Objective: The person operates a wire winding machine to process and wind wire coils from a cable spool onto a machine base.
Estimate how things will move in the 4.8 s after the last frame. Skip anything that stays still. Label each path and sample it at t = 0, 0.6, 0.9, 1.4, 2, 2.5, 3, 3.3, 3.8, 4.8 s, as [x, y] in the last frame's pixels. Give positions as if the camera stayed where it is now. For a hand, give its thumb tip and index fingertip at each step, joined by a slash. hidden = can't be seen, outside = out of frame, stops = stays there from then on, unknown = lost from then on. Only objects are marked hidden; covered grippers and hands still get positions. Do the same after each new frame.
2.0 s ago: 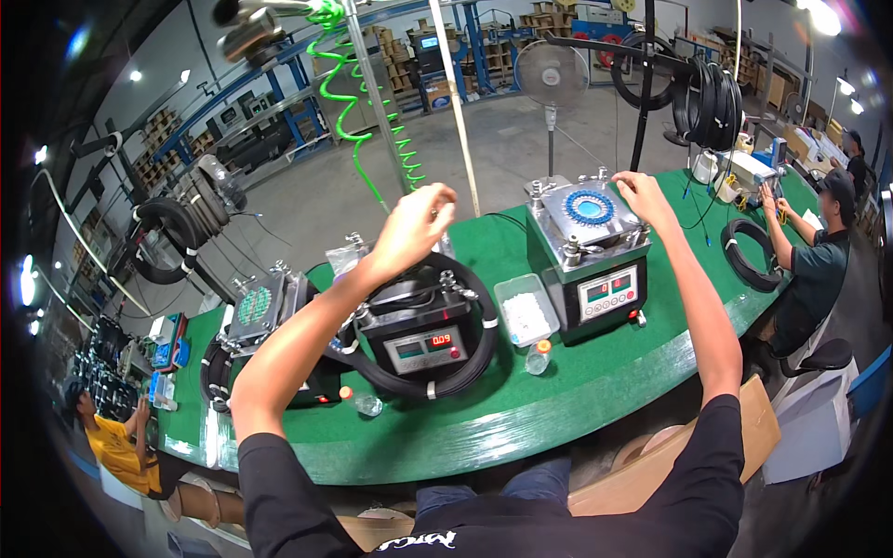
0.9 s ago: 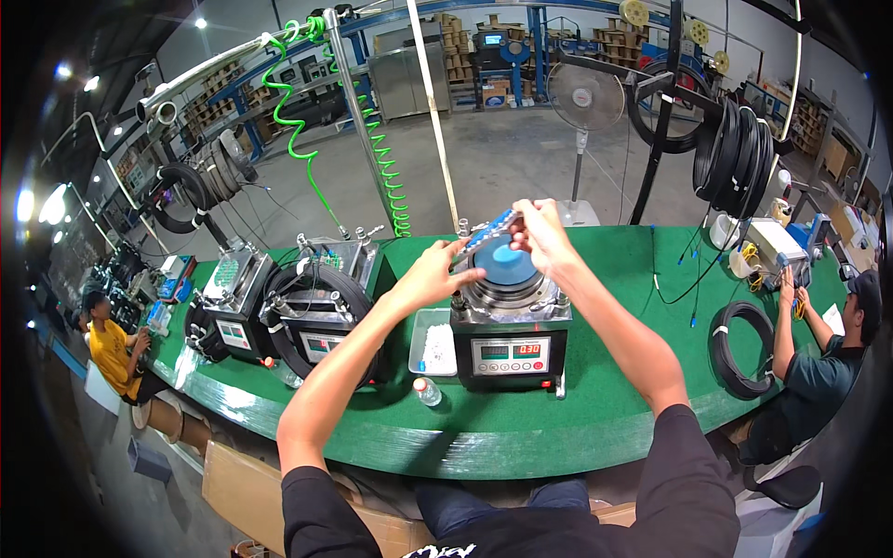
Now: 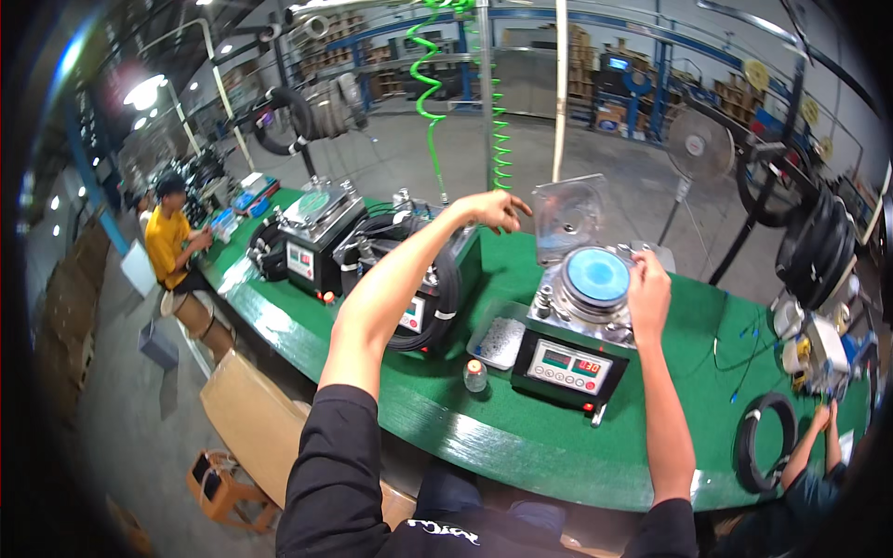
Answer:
metal air gun on green coiled hose: [444, 199] [446, 203] [451, 159] [538, 234] [628, 235] [605, 234] [614, 203] [614, 203] [653, 239] [635, 224]
round blue polishing pad: [597, 275] [597, 275] [597, 275] [597, 275] [597, 275] [597, 275] [597, 275] [597, 275] [607, 275] [587, 239]
left hand: [515, 224]/[522, 216] [453, 192]/[447, 188] [433, 127]/[444, 109] [512, 156]/[514, 154] [540, 212]/[544, 203] [550, 260]/[543, 231] [553, 262]/[545, 232] [547, 261]/[539, 235] [607, 294]/[602, 272] [578, 238]/[596, 222]
right hand: [640, 265]/[637, 260] [653, 266]/[647, 266] [651, 268]/[647, 267] [616, 236]/[603, 234] [614, 240]/[600, 229] [590, 234]/[582, 227] [594, 192]/[584, 180] [599, 205]/[595, 199] [631, 236]/[626, 230] [619, 228]/[614, 222]

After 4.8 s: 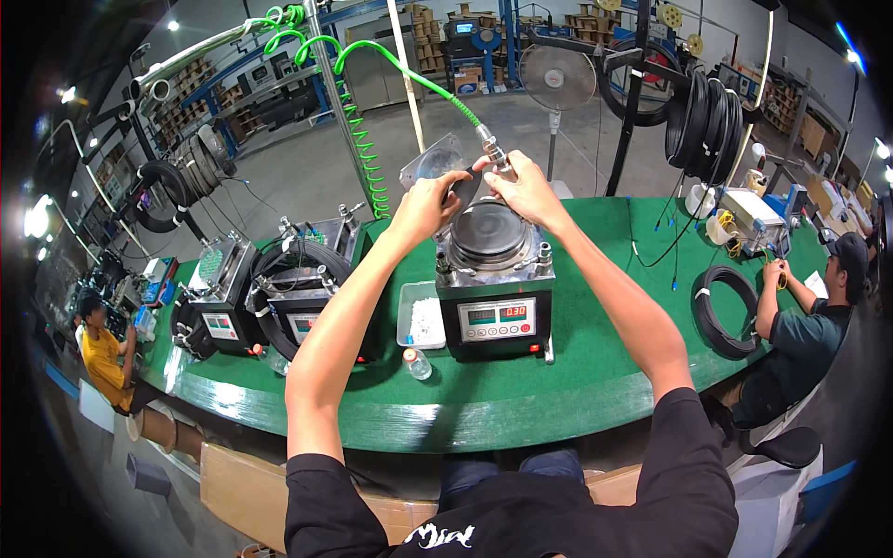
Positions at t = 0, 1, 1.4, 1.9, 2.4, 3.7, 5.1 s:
metal air gun on green coiled hose: [501, 165] [533, 185] [433, 234] [359, 186] [338, 177] [325, 213] [325, 213]
round blue polishing pad: [462, 197] [489, 225] stops
small clear bottle with orange cap: [417, 364] [417, 364] [417, 364] [417, 364] [417, 364] [414, 364] [491, 206]
left hand: [456, 199]/[467, 178] [458, 164]/[474, 162] [398, 153]/[418, 167] [343, 137]/[342, 130] [290, 158]/[283, 157] [424, 365]/[414, 337] [443, 245]/[422, 205]
right hand: [490, 175]/[483, 171] [507, 173]/[502, 181] [489, 214]/[481, 210] [503, 215]/[496, 203] [502, 218]/[496, 207] [504, 212]/[495, 201] [489, 218]/[478, 213]

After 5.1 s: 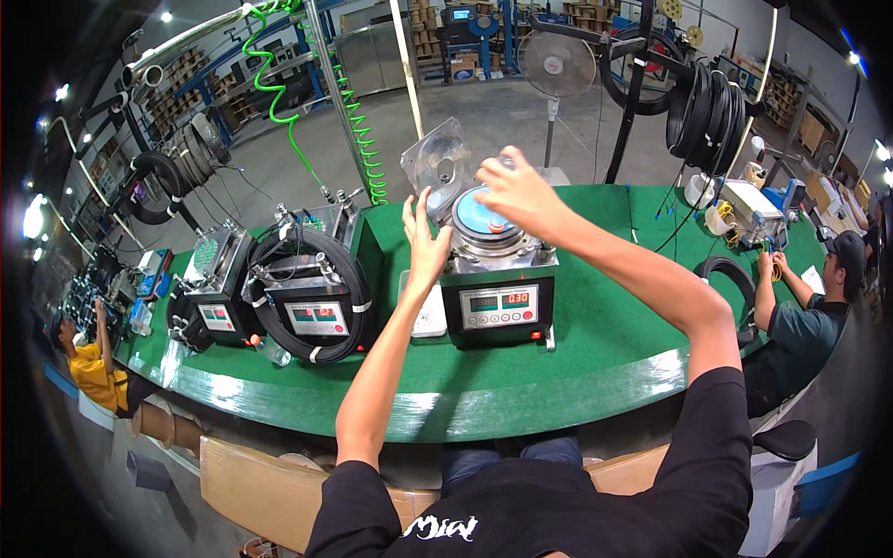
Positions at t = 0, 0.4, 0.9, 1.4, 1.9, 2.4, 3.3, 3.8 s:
square metal fixture plate with blue connector ring: [441, 167] [441, 167] [441, 167] [441, 167] [441, 167] [441, 167] [491, 168] [491, 182]
small clear bottle with orange cap: [500, 191] [481, 151] [494, 182] [444, 207] [413, 344] [419, 354] stops
left hand: [447, 230]/[427, 189] [450, 229]/[426, 188] [452, 224]/[417, 199] [453, 213]/[431, 187] [423, 348]/[407, 325] [435, 309]/[420, 273] [444, 197]/[460, 169] [454, 206]/[429, 164]
right hand: [496, 203]/[484, 197] [478, 174]/[472, 168] [492, 200]/[477, 186] [453, 242]/[447, 193] [522, 186]/[508, 173] [542, 188]/[525, 176] [508, 163]/[517, 159] [531, 191]/[533, 164]

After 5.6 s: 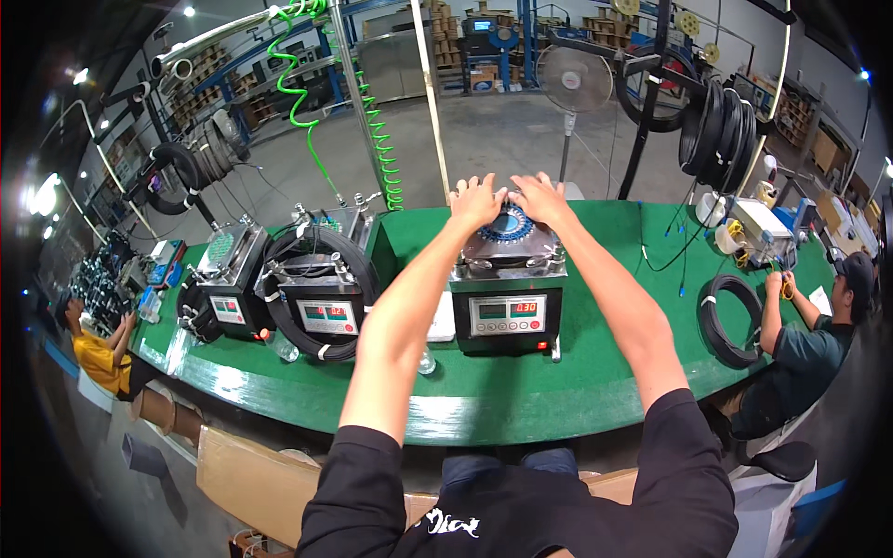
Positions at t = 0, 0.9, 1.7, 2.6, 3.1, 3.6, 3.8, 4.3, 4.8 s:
left hand: [506, 192]/[489, 176] [287, 197]/[294, 191] [267, 274]/[274, 255] [277, 265]/[285, 251] [317, 196]/[319, 211] [319, 199]/[326, 205] [316, 212]/[324, 214] [290, 236]/[308, 236] [270, 260]/[289, 249]
right hand: [507, 194]/[509, 182] [445, 201]/[440, 187] [365, 282]/[375, 277] [382, 246]/[389, 252] [397, 190]/[400, 191] [394, 187]/[399, 185] [390, 197]/[403, 190] [372, 208]/[383, 197] [406, 190]/[417, 187]

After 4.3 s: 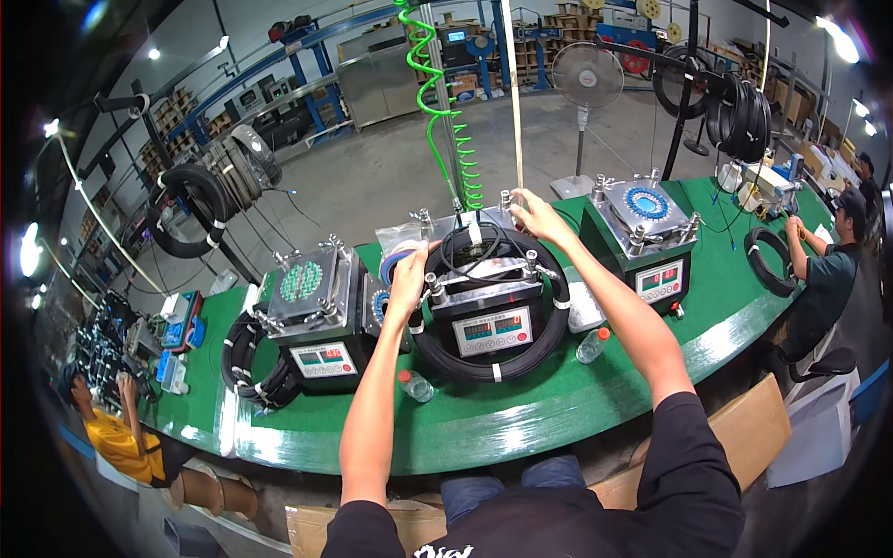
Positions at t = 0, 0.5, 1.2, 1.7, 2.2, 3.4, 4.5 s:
left hand: [426, 246]/[437, 245] [418, 276]/[428, 261] [429, 327]/[407, 305] [436, 330]/[415, 310] [402, 256]/[414, 257] [415, 217]/[417, 219] [426, 231]/[428, 227]
right hand: [512, 206]/[512, 195] [516, 189]/[523, 185] [497, 193]/[505, 183] [493, 202]/[487, 196] [553, 262]/[550, 240] [557, 265]/[558, 250] [556, 262]/[559, 253]

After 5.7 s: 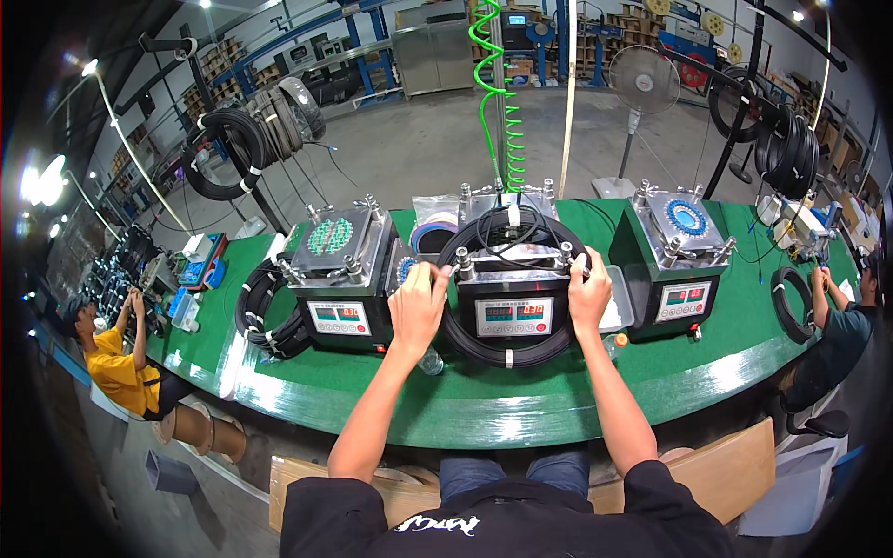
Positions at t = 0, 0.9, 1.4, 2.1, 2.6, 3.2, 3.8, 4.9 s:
left hand: [449, 274]/[438, 275] [493, 275]/[488, 273] [475, 257]/[441, 231] [493, 286]/[489, 259] [480, 285]/[483, 269] [478, 285]/[477, 273] [477, 191]/[475, 189] [492, 206]/[494, 201]
right hand: [582, 255]/[586, 248] [577, 259]/[590, 279] [576, 272]/[590, 256] [554, 274]/[565, 258] [572, 274]/[563, 251] [529, 211]/[519, 198] [541, 204]/[551, 197] [550, 210]/[557, 208]

